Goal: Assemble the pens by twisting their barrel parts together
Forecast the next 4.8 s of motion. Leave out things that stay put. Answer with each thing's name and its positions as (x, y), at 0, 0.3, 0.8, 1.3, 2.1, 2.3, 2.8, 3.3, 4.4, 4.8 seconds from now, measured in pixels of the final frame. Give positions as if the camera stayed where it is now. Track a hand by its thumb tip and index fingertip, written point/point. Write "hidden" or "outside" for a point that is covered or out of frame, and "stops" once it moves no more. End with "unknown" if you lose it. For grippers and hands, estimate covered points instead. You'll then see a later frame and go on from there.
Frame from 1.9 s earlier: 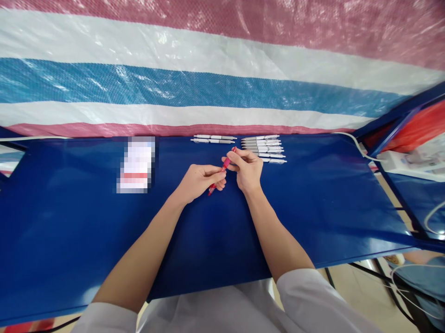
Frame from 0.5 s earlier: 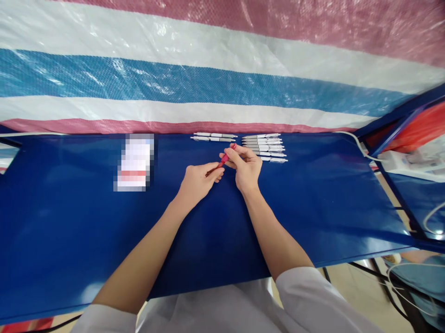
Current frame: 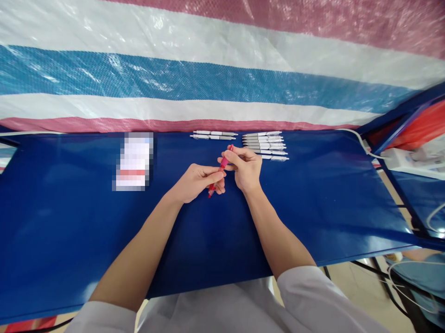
red lower pen barrel: (213, 187) (212, 190) (218, 169) (214, 183) (214, 183) (214, 178) (214, 182) (214, 179) (217, 187) (219, 171)
left hand: (225, 175)/(226, 183) (226, 177)/(226, 184) (227, 174)/(225, 169) (222, 173)/(227, 176) (222, 173)/(225, 172) (224, 174)/(223, 168) (223, 176)/(226, 172) (224, 174)/(224, 169) (226, 177)/(231, 177) (224, 173)/(224, 169)
right hand: (226, 152)/(229, 150) (226, 152)/(228, 152) (230, 147)/(233, 145) (228, 149)/(229, 144) (230, 150)/(231, 144) (231, 148)/(233, 144) (231, 150)/(231, 144) (227, 152)/(232, 146) (231, 150)/(232, 146) (234, 148)/(235, 143)

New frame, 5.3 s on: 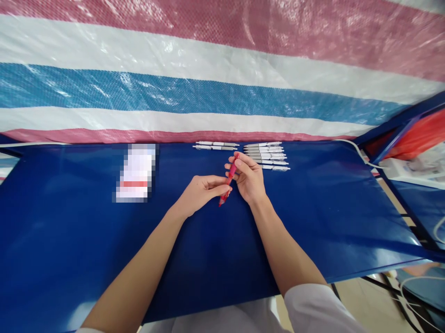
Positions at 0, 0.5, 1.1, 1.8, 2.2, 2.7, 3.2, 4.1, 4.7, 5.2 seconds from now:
red lower pen barrel: (225, 195) (219, 193) (219, 192) (221, 196) (222, 180) (219, 196) (220, 193) (220, 183) (216, 190) (217, 195)
left hand: (231, 188)/(233, 186) (227, 186)/(230, 183) (228, 183)/(230, 183) (230, 188)/(233, 187) (228, 183)/(228, 178) (228, 186)/(232, 183) (228, 184)/(227, 181) (227, 183)/(227, 180) (227, 182)/(228, 177) (226, 184)/(229, 181)

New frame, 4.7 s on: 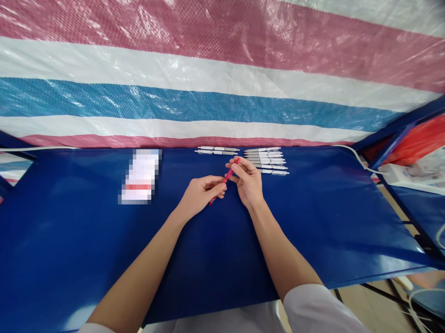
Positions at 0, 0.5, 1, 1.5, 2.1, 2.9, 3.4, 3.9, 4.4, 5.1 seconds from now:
pink-red upper pen barrel: (232, 170) (230, 170) (230, 170) (233, 168) (255, 161) (230, 156) (229, 160) stops
red lower pen barrel: (216, 194) (217, 198) (216, 196) (216, 198) (218, 203) (204, 184) (205, 182) (205, 183) (204, 184) (210, 196)
red ink refill: hidden hidden hidden hidden (227, 179) (200, 159) (200, 156) (201, 158) (203, 162) (223, 178)
left hand: (227, 186)/(228, 181) (226, 188)/(229, 185) (225, 186)/(229, 187) (226, 187)/(230, 182) (225, 192)/(228, 189) (204, 172)/(206, 165) (203, 169)/(205, 163) (205, 170)/(206, 163) (205, 173)/(207, 166) (217, 187)/(222, 190)
right hand: (232, 166)/(235, 159) (233, 165)/(233, 158) (231, 167)/(234, 158) (237, 164)/(237, 156) (258, 159)/(258, 151) (227, 158)/(221, 152) (226, 159)/(220, 161) (226, 160)/(220, 161) (224, 162)/(224, 155) (230, 168)/(228, 164)

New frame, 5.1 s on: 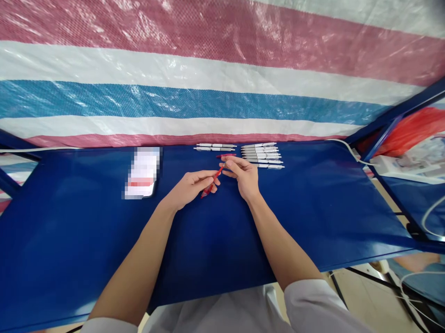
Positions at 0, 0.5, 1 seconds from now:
left hand: (216, 179)/(220, 182) (218, 180)/(222, 185) (223, 184)/(227, 188)

